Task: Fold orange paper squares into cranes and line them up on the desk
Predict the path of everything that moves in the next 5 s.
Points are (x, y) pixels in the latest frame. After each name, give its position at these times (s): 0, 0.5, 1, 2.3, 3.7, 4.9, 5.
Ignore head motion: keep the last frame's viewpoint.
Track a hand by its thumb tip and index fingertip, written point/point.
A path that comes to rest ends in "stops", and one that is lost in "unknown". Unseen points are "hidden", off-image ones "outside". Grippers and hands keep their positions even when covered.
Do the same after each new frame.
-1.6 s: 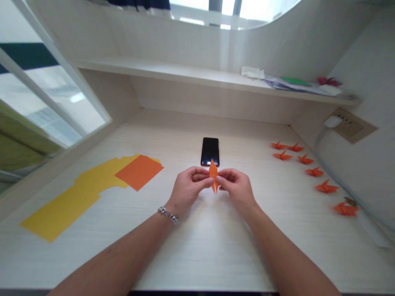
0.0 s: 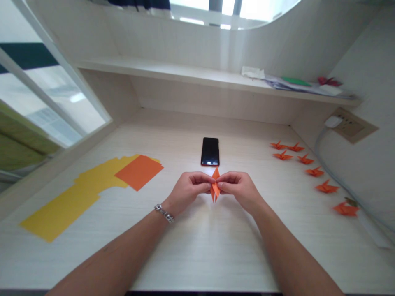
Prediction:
orange paper crane: (215, 185) (214, 183) (214, 183) (215, 188) (213, 188) (216, 175) (215, 174)
left hand: (214, 186)/(216, 183) (216, 185)/(211, 180) (215, 183)/(205, 177) (212, 185)/(214, 182) (214, 181)/(209, 178) (216, 184)/(214, 178) (215, 182)/(214, 177)
right hand: (217, 185)/(216, 182) (216, 186)/(220, 181) (213, 183)/(220, 178) (219, 181)/(216, 180) (214, 181)/(214, 182) (218, 175)/(217, 176) (217, 178)/(215, 176)

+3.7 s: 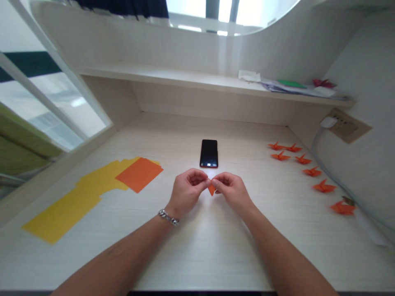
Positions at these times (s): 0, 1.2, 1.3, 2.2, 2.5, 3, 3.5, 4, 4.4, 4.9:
orange paper crane: (212, 188) (215, 176) (213, 175) (212, 175) (210, 178) (209, 179) (208, 184) stops
right hand: (212, 182)/(213, 183) (216, 176)/(215, 177) (215, 179)/(213, 177) (217, 178)/(214, 175) (215, 181)/(215, 179) (212, 180)/(215, 176) (211, 182)/(215, 181) (207, 185)/(213, 181) stops

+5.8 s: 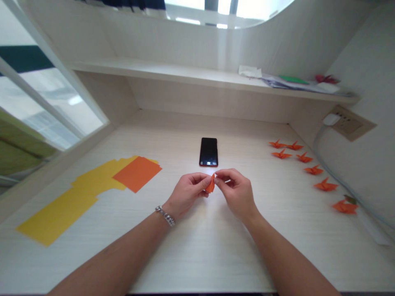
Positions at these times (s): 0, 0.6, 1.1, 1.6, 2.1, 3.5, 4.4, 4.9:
right hand: (217, 179)/(215, 177) (217, 184)/(217, 183) (216, 183)/(214, 181) (218, 185)/(217, 186) (218, 183)/(215, 185) (217, 182)/(212, 182) (217, 182)/(214, 183) (217, 184)/(215, 186)

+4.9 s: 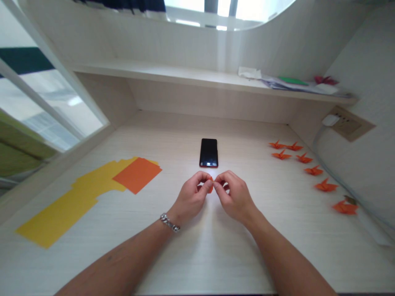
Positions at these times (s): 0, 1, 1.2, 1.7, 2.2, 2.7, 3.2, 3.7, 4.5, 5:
left hand: (213, 181)/(213, 183) (213, 178)/(209, 173) (213, 180)/(209, 174) (213, 184)/(210, 183) (215, 180)/(213, 185) (209, 174)/(206, 178) (211, 181)/(207, 178) (208, 184)/(211, 182) (215, 182)/(212, 192) (209, 177)/(209, 183)
right hand: (217, 185)/(215, 187) (215, 179)/(213, 183) (217, 176)/(216, 179) (216, 181)/(216, 186) (216, 182)/(213, 185) (221, 174)/(218, 177) (219, 175)/(217, 178) (219, 183)/(215, 175) (215, 179)/(217, 189) (219, 174)/(217, 183)

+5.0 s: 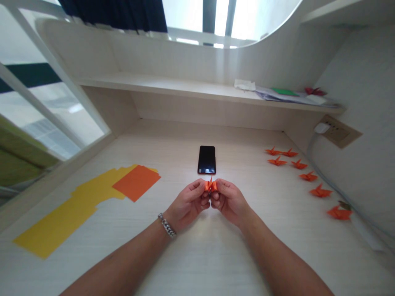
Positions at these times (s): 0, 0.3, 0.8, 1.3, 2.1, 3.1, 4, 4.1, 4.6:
right hand: (216, 181)/(214, 191) (217, 181)/(214, 191) (214, 186)/(214, 192) (214, 184)/(211, 188) (216, 184)/(213, 190) (222, 177)/(216, 191) (217, 178)/(217, 186) (218, 178)/(218, 185) (221, 177)/(221, 185)

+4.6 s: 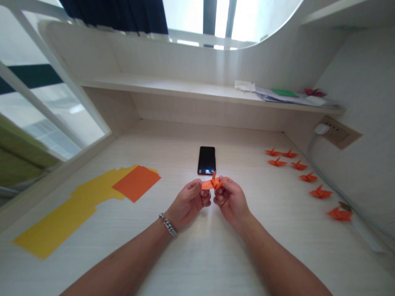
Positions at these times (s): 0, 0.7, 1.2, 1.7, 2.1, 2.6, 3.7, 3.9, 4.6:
orange paper crane: (213, 183) (214, 182) (212, 176) (214, 178) (239, 168) (281, 175) stops
left hand: (203, 183)/(203, 190) (198, 180)/(198, 191) (201, 179)/(201, 186) (204, 180)/(202, 188) (208, 185)/(204, 195) (220, 194)/(213, 204) (216, 196)/(213, 204) (209, 196)/(208, 195) (135, 191)/(132, 191)
right hand: (221, 178)/(221, 186) (220, 178)/(221, 184) (229, 172)/(226, 183) (218, 182)/(217, 185) (246, 171)/(244, 171) (289, 177)/(287, 176) (292, 177)/(293, 176) (262, 183)/(260, 183) (244, 190)/(242, 189)

